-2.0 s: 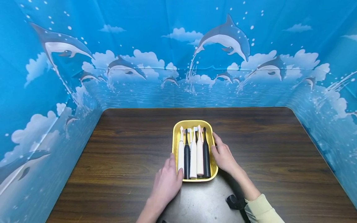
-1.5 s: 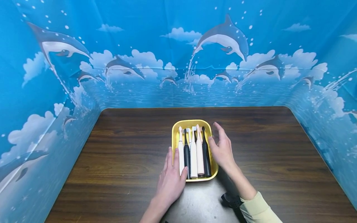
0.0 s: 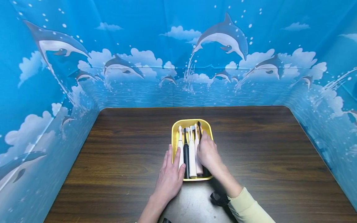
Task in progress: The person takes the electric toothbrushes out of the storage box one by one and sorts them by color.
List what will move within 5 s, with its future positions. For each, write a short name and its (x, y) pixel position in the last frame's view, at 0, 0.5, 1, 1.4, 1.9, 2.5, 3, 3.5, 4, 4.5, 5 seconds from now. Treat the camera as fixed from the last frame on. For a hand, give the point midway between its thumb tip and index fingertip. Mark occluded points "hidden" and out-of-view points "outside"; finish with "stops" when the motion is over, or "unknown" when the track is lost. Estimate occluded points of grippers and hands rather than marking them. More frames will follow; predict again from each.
black electric toothbrush: (203, 150) (200, 149) (208, 141) (218, 128) (229, 120) (229, 120) (228, 120) (230, 119) stops
right hand: (198, 137) (193, 145) (202, 139) (213, 126) (223, 117) (224, 119) (221, 121) (223, 124) (232, 119) (214, 119) (195, 130)

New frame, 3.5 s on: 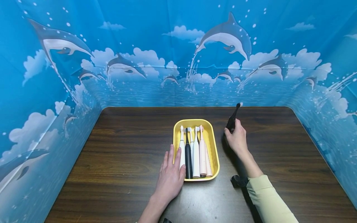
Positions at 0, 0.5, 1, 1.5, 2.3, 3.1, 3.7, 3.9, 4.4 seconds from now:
pink electric toothbrush with white bristles: (202, 151) (202, 151) (202, 151) (203, 152) (201, 151) (201, 148) (210, 143) (217, 138) (245, 132)
right hand: (225, 124) (234, 120) (216, 120) (197, 130) (197, 132) (193, 142) (204, 141) (212, 136) (240, 129)

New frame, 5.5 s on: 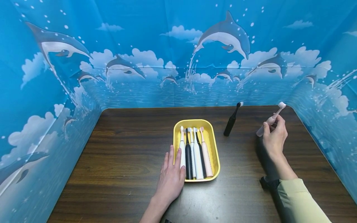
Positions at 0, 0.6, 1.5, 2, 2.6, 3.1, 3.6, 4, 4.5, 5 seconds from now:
white electric toothbrush: (197, 154) (197, 154) (197, 154) (197, 154) (197, 154) (195, 153) (195, 150) (198, 149) (206, 145) (234, 137)
right hand: (267, 118) (267, 119) (261, 112) (208, 123) (193, 131) (187, 134) (186, 143) (191, 149) (200, 144) (226, 137)

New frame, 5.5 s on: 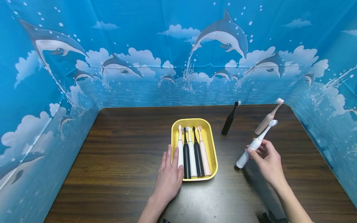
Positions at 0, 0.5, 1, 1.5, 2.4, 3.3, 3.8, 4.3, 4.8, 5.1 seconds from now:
white electric toothbrush: (255, 145) (265, 148) (263, 149) (263, 150) (262, 154) stops
pink electric toothbrush with pink bristles: (203, 151) (203, 151) (203, 151) (203, 151) (203, 151) (203, 158) (201, 152) (199, 153) (201, 156) (205, 155)
right hand: (248, 145) (259, 149) (256, 151) (258, 149) (244, 158) (193, 134) (192, 129) (186, 143) (191, 152) (196, 151)

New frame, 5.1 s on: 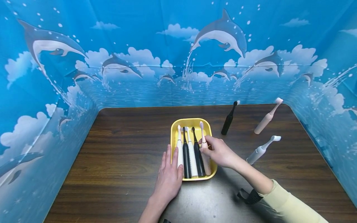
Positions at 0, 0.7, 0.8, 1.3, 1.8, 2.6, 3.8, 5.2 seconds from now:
pink electric toothbrush with pink bristles: (205, 149) (224, 129) (227, 126) (263, 105) (285, 115) (276, 122) stops
right hand: (196, 147) (217, 127) (221, 124) (252, 103) (278, 111) (270, 120) (295, 101) (179, 136)

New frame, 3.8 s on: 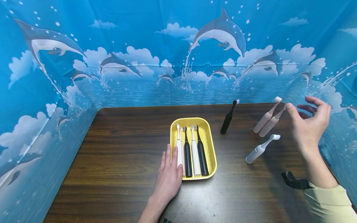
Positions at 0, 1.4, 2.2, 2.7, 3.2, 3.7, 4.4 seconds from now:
white electric toothbrush: (180, 149) (179, 149) (181, 150) (185, 148) (196, 143) (242, 146) (272, 158)
right hand: (294, 99) (178, 136) (174, 135) (178, 145) (190, 141) (235, 145) (267, 156)

